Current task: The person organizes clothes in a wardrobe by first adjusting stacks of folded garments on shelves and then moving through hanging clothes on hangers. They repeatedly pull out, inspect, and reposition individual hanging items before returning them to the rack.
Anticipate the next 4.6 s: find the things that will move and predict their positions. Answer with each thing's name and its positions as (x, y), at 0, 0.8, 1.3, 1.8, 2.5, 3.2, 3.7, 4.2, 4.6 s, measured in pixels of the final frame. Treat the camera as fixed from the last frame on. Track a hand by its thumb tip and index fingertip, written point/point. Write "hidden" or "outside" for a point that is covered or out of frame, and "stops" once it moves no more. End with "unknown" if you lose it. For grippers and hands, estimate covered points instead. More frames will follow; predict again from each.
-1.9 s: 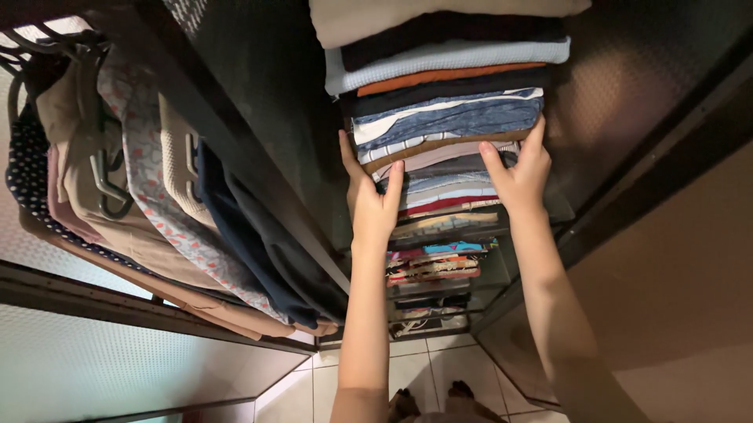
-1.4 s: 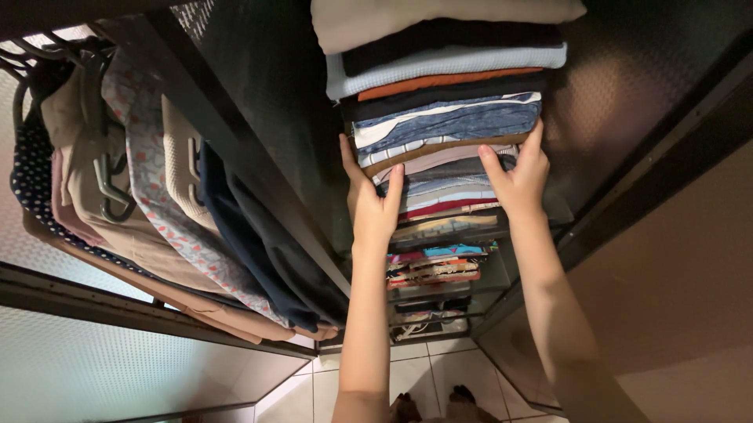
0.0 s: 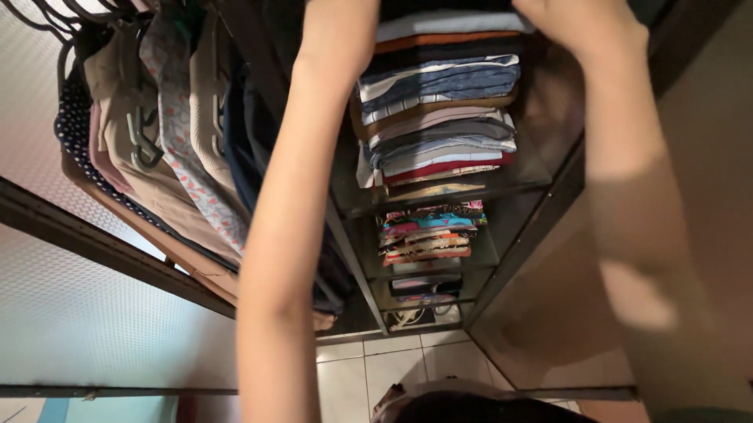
left hand: (356, 25)/(368, 5) (361, 9)/outside (400, 35)/outside unknown

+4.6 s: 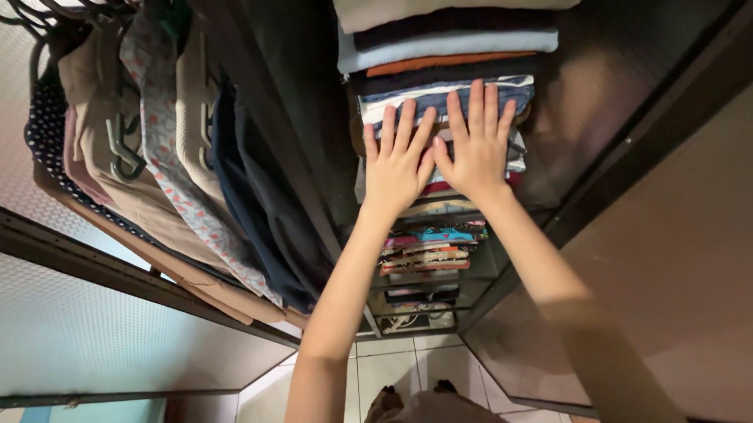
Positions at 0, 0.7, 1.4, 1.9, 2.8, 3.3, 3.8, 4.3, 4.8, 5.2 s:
tall stack of folded clothes: (445, 106) (443, 107) (441, 107) (440, 107) (433, 135) stops
left hand: (435, 147)/(432, 112) (415, 182)/(344, 145) (385, 185)/(368, 169) (401, 179)/(373, 166) (378, 273)/(377, 266) (381, 249)/(379, 245) (395, 228)/(389, 227) (388, 228)/(383, 232) (392, 220)/(387, 199) (392, 221)/(388, 209)
right hand: (435, 137)/(452, 93) (468, 177)/(502, 140) (501, 162)/(511, 159) (504, 162)/(511, 152) (511, 214)/(511, 193) (479, 240)/(487, 227) (482, 215)/(484, 213) (481, 210)/(494, 209) (462, 203)/(464, 190) (461, 205)/(466, 201)

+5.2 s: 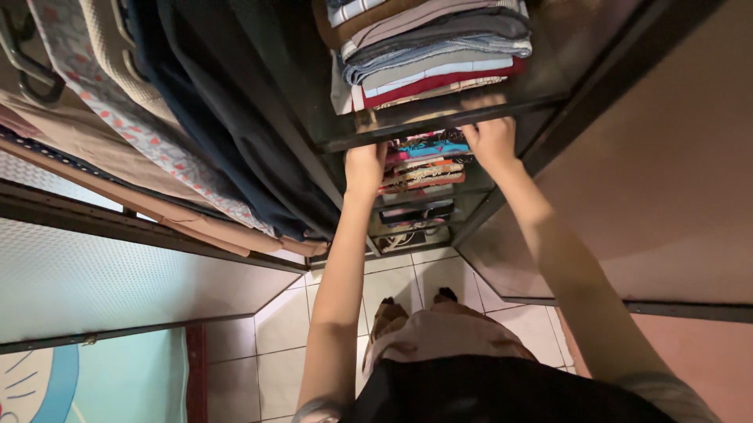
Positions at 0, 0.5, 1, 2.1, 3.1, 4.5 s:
stack of colorful patterned clothes: (424, 161) (422, 164) (422, 161) (418, 173) (418, 175) (416, 164)
left hand: (384, 138)/(379, 124) (379, 142)/(381, 139) (387, 155)/(367, 148) (395, 194)/(379, 196) (393, 203)/(376, 190) (419, 216)/(410, 186)
right hand: (461, 111)/(466, 106) (463, 116)/(464, 110) (456, 144)/(480, 117) (438, 190)/(453, 174) (442, 196)/(460, 170) (425, 208)/(426, 180)

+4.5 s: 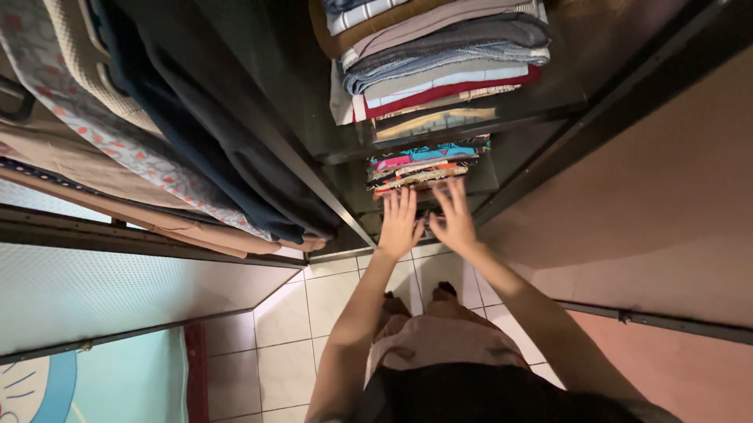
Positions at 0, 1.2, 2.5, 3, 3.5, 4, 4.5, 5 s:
left hand: (424, 221)/(415, 191) (405, 217)/(402, 183) (408, 235)/(399, 198) (408, 239)/(400, 198) (406, 241)/(399, 198) (406, 241)/(398, 198) (416, 231)/(404, 225) (382, 83)/(305, 41)
right hand: (431, 214)/(432, 186) (420, 206)/(432, 172) (426, 239)/(423, 196) (426, 242)/(424, 195) (426, 241)/(423, 195) (426, 240)/(423, 194) (415, 231)/(417, 209) (503, 49)/outside

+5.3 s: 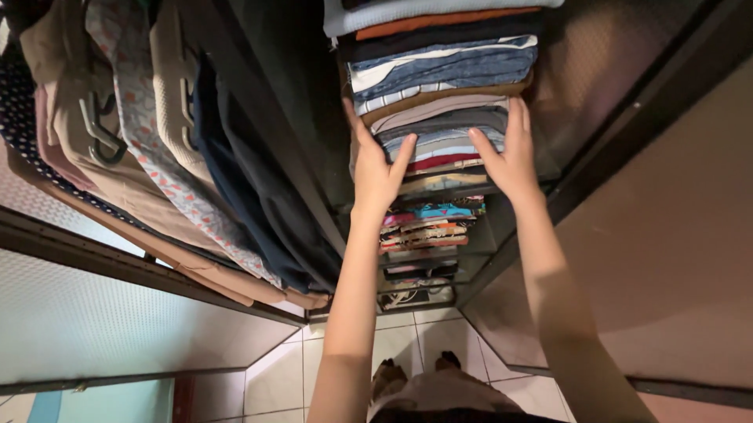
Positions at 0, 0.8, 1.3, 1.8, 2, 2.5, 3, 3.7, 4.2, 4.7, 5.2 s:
tall stack of folded clothes: (442, 75) (452, 74) (452, 74) (447, 87) (434, 90) (361, 138) stops
navy blue garment on hanger: (235, 188) (235, 188) (235, 188) (235, 188) (235, 188) (235, 188) (235, 188) (223, 187) (246, 160) (255, 178) (260, 166)
dark gray garment on hanger: (275, 188) (275, 188) (275, 188) (275, 188) (275, 188) (275, 188) (275, 188) (249, 132) (268, 132) (263, 141) (253, 136)
floral print shirt on hanger: (162, 179) (162, 179) (162, 179) (162, 179) (162, 179) (162, 179) (162, 179) (72, 177) (34, 181) stops
cream knit top on hanger: (172, 115) (172, 115) (172, 115) (172, 115) (172, 115) (172, 115) (172, 115) (103, 119) (78, 132) stops
left hand: (412, 136)/(342, 99) (400, 135)/(329, 89) (393, 143)/(343, 100) (435, 294)/(430, 261) (344, 324)/(351, 322) (206, 340)/(211, 338) (153, 209)/(113, 166) (201, 183)/(161, 125) (228, 173)/(190, 121) (214, 168)/(219, 157) (260, 210)/(243, 182)
right hand: (473, 134)/(509, 98) (477, 132)/(506, 98) (477, 134)/(511, 96) (481, 130)/(501, 94) (486, 133)/(507, 102) (451, 195)/(459, 178) (123, 194)/(136, 141) (184, 123)/(168, 93) (216, 147)/(241, 104) (264, 144)/(268, 120) (236, 163)/(236, 129)

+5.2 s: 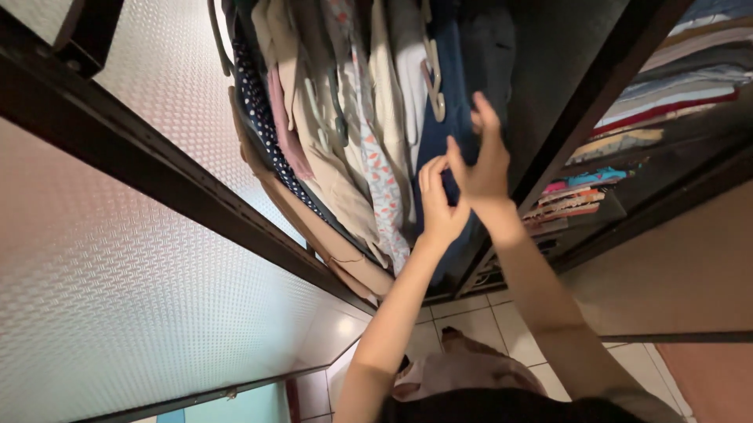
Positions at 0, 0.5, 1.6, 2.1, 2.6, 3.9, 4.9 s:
navy blue garment on hanger: (447, 141) (452, 149) (412, 164) (416, 155) (441, 188) stops
dark gray garment on hanger: (494, 100) (496, 106) (482, 122) (486, 112) stops
floral print shirt on hanger: (373, 159) (373, 159) (373, 159) (373, 159) (373, 159) (390, 170) (413, 183)
cream knit top on hanger: (388, 100) (388, 100) (388, 100) (388, 100) (388, 100) (395, 43) (431, 70)
beige garment on hanger: (335, 159) (335, 159) (335, 159) (335, 159) (335, 159) (335, 159) (365, 150)
left hand: (462, 187)/(449, 157) (446, 206)/(444, 179) (383, 202)/(382, 184) (396, 210)/(384, 190) (376, 195)/(352, 174) (384, 197)/(385, 180) (363, 179)/(321, 138)
right hand: (453, 135)/(483, 92) (444, 144)/(465, 128) (451, 151)/(469, 124) (443, 156)/(460, 120) (461, 150)/(503, 93) (393, 104)/(362, 68) (395, 127)/(399, 109)

